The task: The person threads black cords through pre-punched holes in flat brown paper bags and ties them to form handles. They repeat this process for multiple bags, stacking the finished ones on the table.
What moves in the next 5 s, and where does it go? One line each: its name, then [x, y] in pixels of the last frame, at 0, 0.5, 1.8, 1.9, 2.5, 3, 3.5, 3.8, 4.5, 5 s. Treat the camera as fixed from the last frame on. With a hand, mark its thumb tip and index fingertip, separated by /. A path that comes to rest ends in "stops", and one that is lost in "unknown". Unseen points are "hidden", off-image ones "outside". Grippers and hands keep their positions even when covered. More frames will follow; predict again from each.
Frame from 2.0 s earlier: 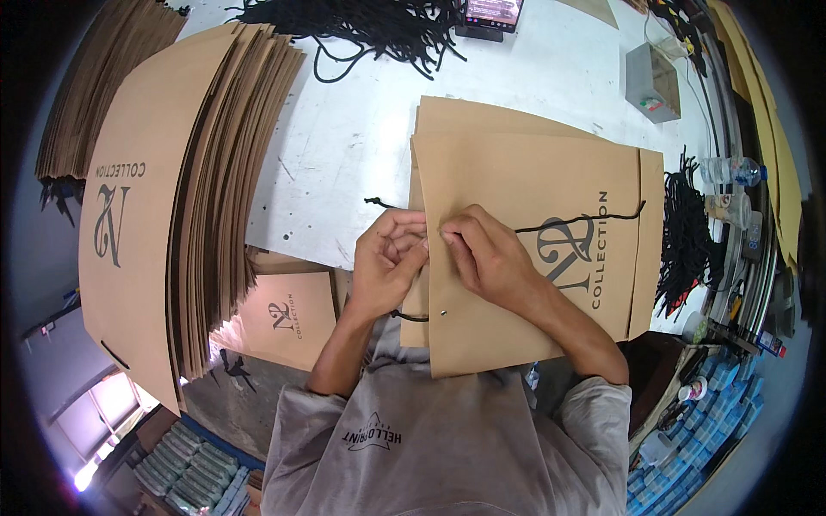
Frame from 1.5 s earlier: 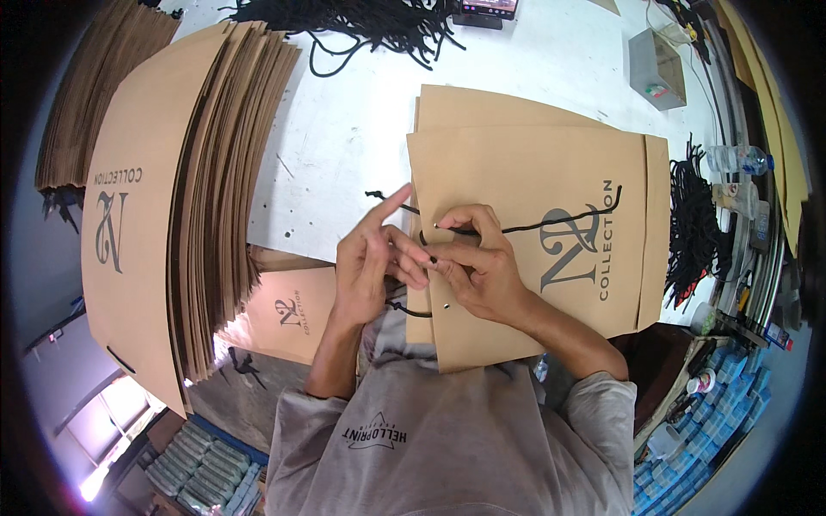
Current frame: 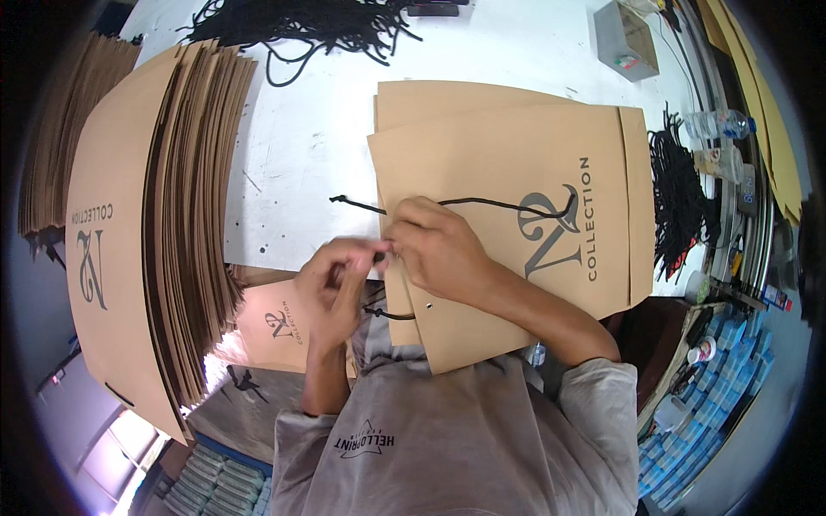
brown paper bag with logo: [514, 226] [515, 216] [523, 200] [522, 200] [522, 200] [521, 202] [521, 202] [521, 202] [510, 206] [278, 270]
black cord: [478, 200] [484, 219] [479, 196] [479, 196] [428, 228] [426, 225] [427, 215] [424, 212] [397, 233] [199, 436]
left hand: [366, 257]/[366, 251] [405, 283]/[387, 260] [411, 274]/[412, 234] [410, 274]/[414, 236] [299, 260]/[299, 243] [405, 285]/[407, 261] [390, 268]/[387, 256] [405, 267]/[409, 256] [338, 243]/[336, 231] [162, 437]/[161, 427]
right hand: [397, 241]/[394, 235] [588, 221]/[585, 207] [442, 268]/[436, 265] [442, 269]/[440, 265] [441, 263]/[452, 250] [414, 301]/[412, 291] [420, 269]/[421, 266] [427, 255]/[424, 256] [513, 221]/[540, 169] [666, 220]/[683, 187]

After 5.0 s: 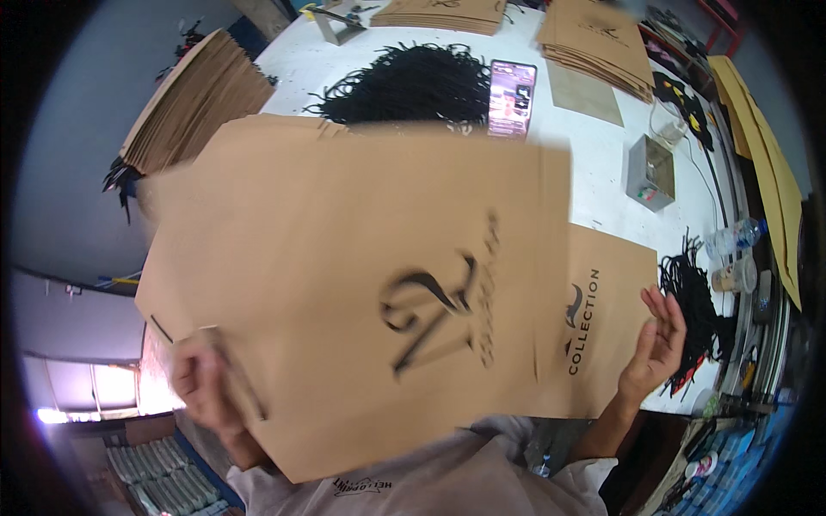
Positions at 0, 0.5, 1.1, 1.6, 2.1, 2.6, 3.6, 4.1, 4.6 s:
brown paper bag with logo: [361, 290] [181, 229] [208, 250] [223, 229] [228, 215] [221, 203] stops
brown paper bag with logo: [596, 322] [596, 322] [596, 322] [596, 322] [596, 322] [596, 322] [523, 304] [532, 304] [538, 312]
black cord: hidden hidden hidden hidden [689, 306] [547, 299] [510, 278] [490, 275] [487, 283]
left hand: [208, 358]/[212, 351] [146, 351]/[142, 344] [175, 353]/[170, 339] [172, 329]/[172, 303] [173, 306]/[177, 288] [355, 357]/[335, 333] [448, 280]/[436, 262] [446, 280]/[446, 268] [458, 285]/[464, 271]
right hand: [647, 321]/[667, 293] [660, 308]/[669, 297] [659, 305]/[664, 303] [673, 311]/[682, 312] [692, 288]/[697, 284] [580, 319]/[585, 316] [489, 274]/[489, 267] [477, 273]/[483, 267] [476, 282]/[480, 276]

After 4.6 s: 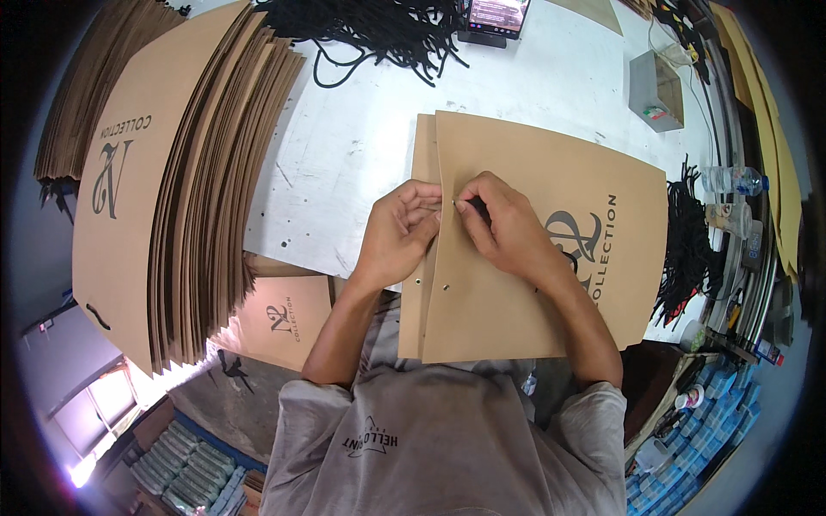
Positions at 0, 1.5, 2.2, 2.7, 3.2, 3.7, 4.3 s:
black cord: [480, 209] [491, 214] [492, 207] [490, 202] [458, 233] [466, 223] [460, 221]
left hand: [440, 211]/[446, 194] [405, 226]/[415, 227] [443, 283]/[425, 253] [429, 281]/[441, 250] [345, 258]/[342, 248] [434, 279]/[430, 262] [443, 274]/[450, 268]
right hand: [465, 208]/[470, 201] [437, 224]/[432, 218] [527, 268]/[529, 267] [458, 279]/[466, 273] [470, 273]/[482, 253] [447, 277]/[447, 266] [457, 273]/[451, 270]

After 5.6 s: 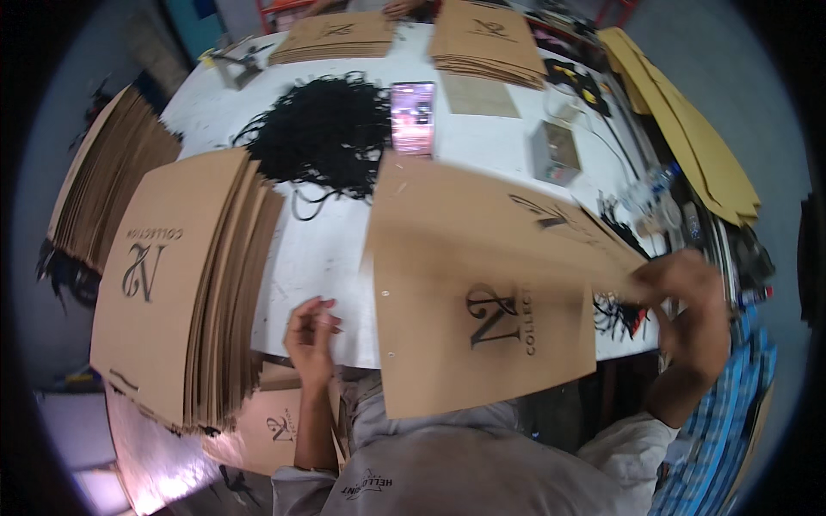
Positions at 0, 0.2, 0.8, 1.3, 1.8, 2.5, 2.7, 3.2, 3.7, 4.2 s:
brown paper bag with logo: [506, 226] [490, 302] [495, 320] [486, 332] [477, 327] [473, 328] [481, 330] stops
black cord: hidden hidden [613, 278] [495, 322] [488, 322] [484, 321] [473, 321] [473, 328] [470, 330] [478, 334]
left hand: [325, 314]/[318, 298] [304, 289]/[305, 280] [384, 303]/[373, 295] [391, 332]/[385, 331] [396, 334]/[394, 320] [390, 332]/[392, 323] [383, 349]/[381, 340] [394, 341]/[383, 318] [380, 335]/[371, 326] [387, 336]/[390, 328]
right hand: [645, 302]/[647, 285] [554, 409]/[544, 382] [614, 274]/[616, 274] [478, 329]/[481, 317] [419, 328]/[417, 323] [409, 326]/[411, 320] [401, 341]/[397, 331] [393, 330]/[392, 326] [398, 337]/[392, 333] [403, 322]/[395, 321]

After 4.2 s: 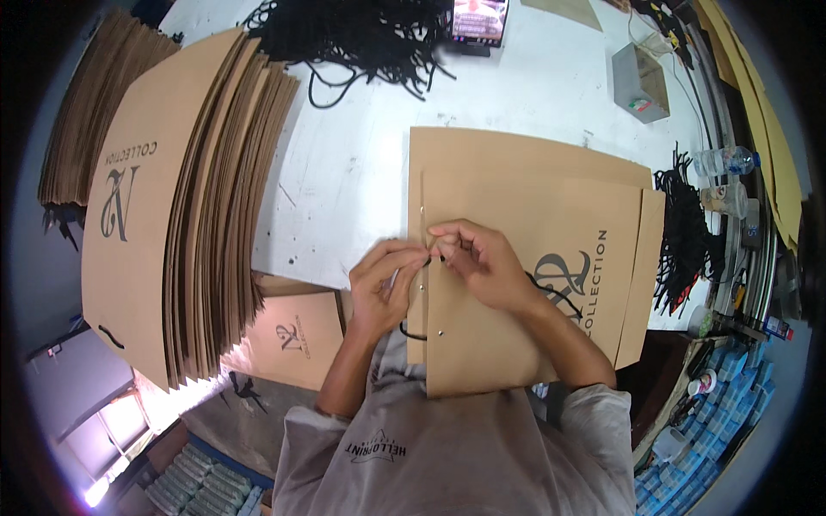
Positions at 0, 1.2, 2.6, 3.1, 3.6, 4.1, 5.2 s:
brown paper bag with logo: [539, 277] [542, 249] [530, 237] [530, 237] [530, 237] [530, 237] [122, 283]
black cord: [532, 279] [525, 224] [451, 248] [440, 241] [444, 236] [439, 237] hidden
left hand: [419, 262]/[424, 253] [435, 263]/[428, 274] [421, 310]/[426, 306] [411, 292]/[410, 281] [433, 305]/[435, 282] [400, 310]/[407, 305] unknown
right hand: [441, 248]/[431, 245] [499, 299]/[500, 284] [420, 339]/[414, 332] [430, 301]/[425, 295] [440, 281]/[435, 286] [423, 302]/[419, 294] [650, 262]/[659, 241]

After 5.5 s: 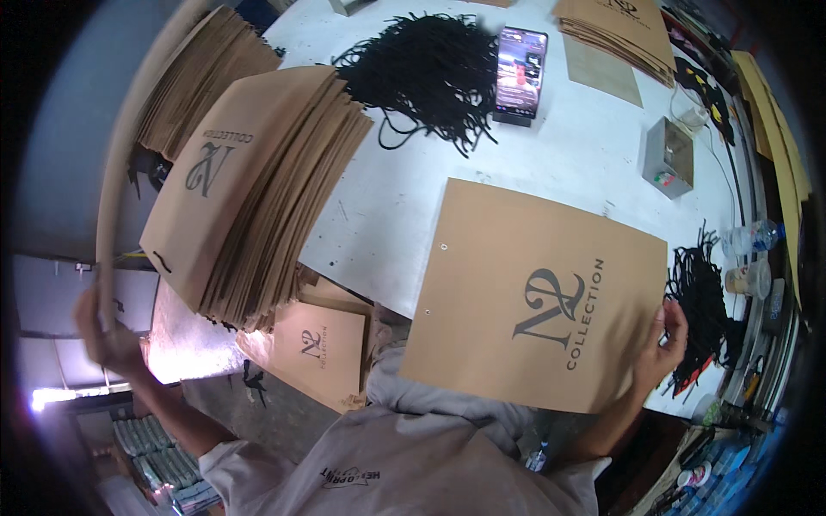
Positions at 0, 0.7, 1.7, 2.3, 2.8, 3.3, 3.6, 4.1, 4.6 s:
brown paper bag with logo: [119, 155] [209, 199] [218, 176] stops
brown paper bag with logo: [532, 297] [532, 297] [541, 296] [540, 303] [544, 306] [544, 307] [545, 307] [545, 312] [538, 304]
black cord: hidden hidden [544, 296] [541, 302] [540, 307] [544, 311] [543, 317] [546, 320] [527, 299]
left hand: [100, 304]/[91, 288] [161, 294]/[155, 270] [439, 256]/[433, 244] [439, 270]/[446, 260] [446, 274]/[450, 265] [447, 273]/[454, 254] [448, 275]/[455, 258] [438, 276]/[446, 264] [438, 268]/[455, 263]
right hand: [661, 315]/[669, 304] [687, 316]/[690, 310] [531, 311]/[538, 293] [464, 267]/[464, 264] [464, 271]/[466, 268] [464, 267]/[470, 267] [460, 269]/[466, 271] [464, 271]/[468, 266] [445, 297]/[441, 289]

